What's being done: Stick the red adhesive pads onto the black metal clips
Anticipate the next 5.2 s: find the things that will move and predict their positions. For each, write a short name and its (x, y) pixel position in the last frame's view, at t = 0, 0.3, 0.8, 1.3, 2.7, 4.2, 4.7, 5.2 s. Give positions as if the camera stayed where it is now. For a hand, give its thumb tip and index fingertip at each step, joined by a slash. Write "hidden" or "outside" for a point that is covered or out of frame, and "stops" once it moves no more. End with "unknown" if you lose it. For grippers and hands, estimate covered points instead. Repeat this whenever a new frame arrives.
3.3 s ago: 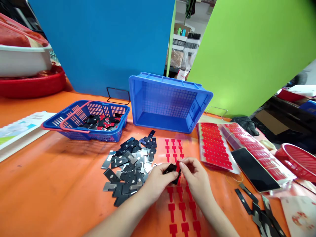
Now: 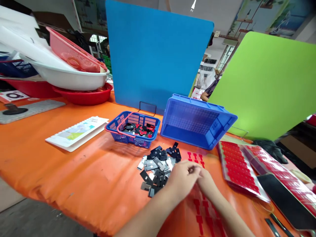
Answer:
bunch of black metal clips: hidden (186, 171) (187, 170) (190, 172) (193, 178) stops
black metal clip: hidden (197, 174) (203, 178) (197, 174) (198, 182) stops
red adhesive pad: hidden hidden hidden hidden (210, 182) (200, 178) stops

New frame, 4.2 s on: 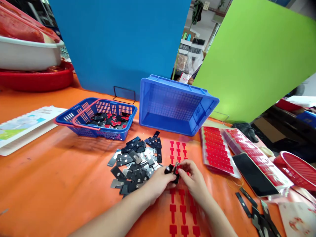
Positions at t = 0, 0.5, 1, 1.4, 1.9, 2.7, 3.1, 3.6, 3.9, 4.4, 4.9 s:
bunch of black metal clips: (169, 170) (169, 169) (169, 169) (169, 170) (169, 169) (170, 171) (170, 171) (171, 172) (169, 170) (132, 152) (139, 148)
left hand: (178, 176)/(177, 175) (177, 176)/(177, 174) (177, 176)/(177, 173) (177, 176)/(178, 173) (178, 175)/(178, 172) (181, 175)/(178, 175) (180, 175)/(179, 177) (180, 175)/(178, 177) (176, 172)/(176, 173) (136, 142)/(135, 138) (151, 146)/(151, 148)
right hand: (181, 170)/(180, 166) (181, 170)/(180, 167) (181, 170)/(179, 167) (180, 170)/(179, 168) (181, 171)/(178, 168) (182, 166)/(181, 167) (183, 166)/(181, 168) (179, 167)/(180, 162) (187, 161)/(180, 165) (157, 167)/(157, 165) (161, 156)/(160, 164)

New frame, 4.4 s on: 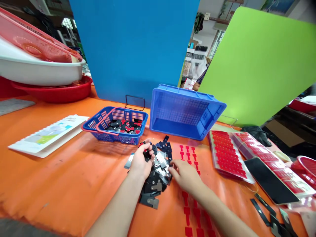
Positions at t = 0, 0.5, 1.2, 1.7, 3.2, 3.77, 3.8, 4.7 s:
bunch of black metal clips: (147, 154) (153, 151) (185, 178) (185, 178) (183, 176) stops
red adhesive pad: hidden hidden (201, 184) (201, 184) (193, 176) stops
left hand: (150, 146)/(149, 141) (164, 149)/(164, 151) (193, 174)/(193, 178) (194, 176)/(195, 179) (194, 185)/(194, 178) stops
right hand: (170, 169)/(169, 167) (173, 159)/(172, 167) (204, 187)/(202, 183) (203, 185)/(202, 186) (196, 177)/(195, 174) stops

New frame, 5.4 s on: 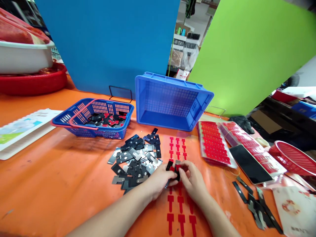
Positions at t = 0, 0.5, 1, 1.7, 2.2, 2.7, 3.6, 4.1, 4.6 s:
black metal clip: (177, 172) (177, 174) (178, 176) (178, 176) (172, 166) hidden hidden hidden hidden
red adhesive pad: (178, 169) (178, 167) (178, 168) (177, 169) (174, 157) hidden hidden hidden hidden
left hand: (180, 175)/(180, 170) (182, 172)/(181, 171) (182, 174)/(179, 174) (182, 174)/(180, 175) (171, 160)/(172, 161) (130, 115)/(128, 107) (175, 159)/(177, 162) (176, 161)/(175, 164) (177, 167)/(180, 163)
right hand: (182, 170)/(179, 167) (182, 169)/(180, 167) (183, 165)/(181, 166) (180, 166)/(182, 159) (189, 160)/(185, 163) (187, 165)/(183, 165) (181, 166)/(179, 163) (182, 165)/(180, 166) (185, 161)/(185, 159)

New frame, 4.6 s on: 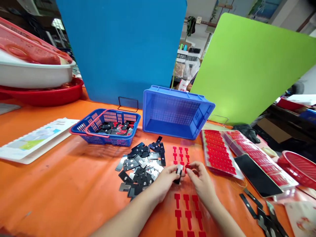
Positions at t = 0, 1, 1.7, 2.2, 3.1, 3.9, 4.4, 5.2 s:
black metal clip: (178, 174) (182, 177) (183, 177) (183, 178) (184, 180) (183, 180) (184, 179) (162, 167)
red adhesive pad: (187, 169) (184, 173) (184, 173) (184, 174) (184, 173) (184, 174) (185, 172) (163, 165)
left hand: (183, 175)/(185, 171) (184, 184)/(186, 169) (184, 184)/(187, 169) (184, 183)/(187, 169) (190, 178)/(189, 170) (190, 178)/(190, 171) (187, 177)/(187, 171) (161, 171)/(164, 168)
right hand: (190, 170)/(190, 167) (187, 173)/(186, 171) (187, 174)/(186, 171) (187, 174)/(185, 172) (188, 171)/(187, 170) (187, 172)/(187, 170) (192, 167)/(187, 170) (196, 176)/(194, 177)

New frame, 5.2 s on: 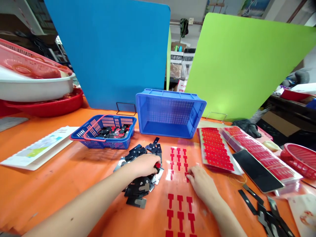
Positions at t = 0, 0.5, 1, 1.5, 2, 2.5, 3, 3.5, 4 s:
black metal clip: (157, 167) (157, 158) (171, 173) stops
red adhesive pad: (157, 165) (159, 158) hidden hidden hidden hidden hidden hidden hidden
red adhesive pad: (187, 176) (187, 176) (186, 177) (185, 172) (178, 174) stops
left hand: (156, 170)/(159, 167) (158, 161)/(160, 161) (177, 168)/(181, 172) (177, 169)/(179, 173) (176, 186)/(179, 176) stops
right hand: (191, 174)/(190, 175) (190, 177)/(188, 178) (190, 175)/(188, 179) (189, 171)/(188, 172) (182, 175)/(182, 172) (181, 176)/(180, 174) stops

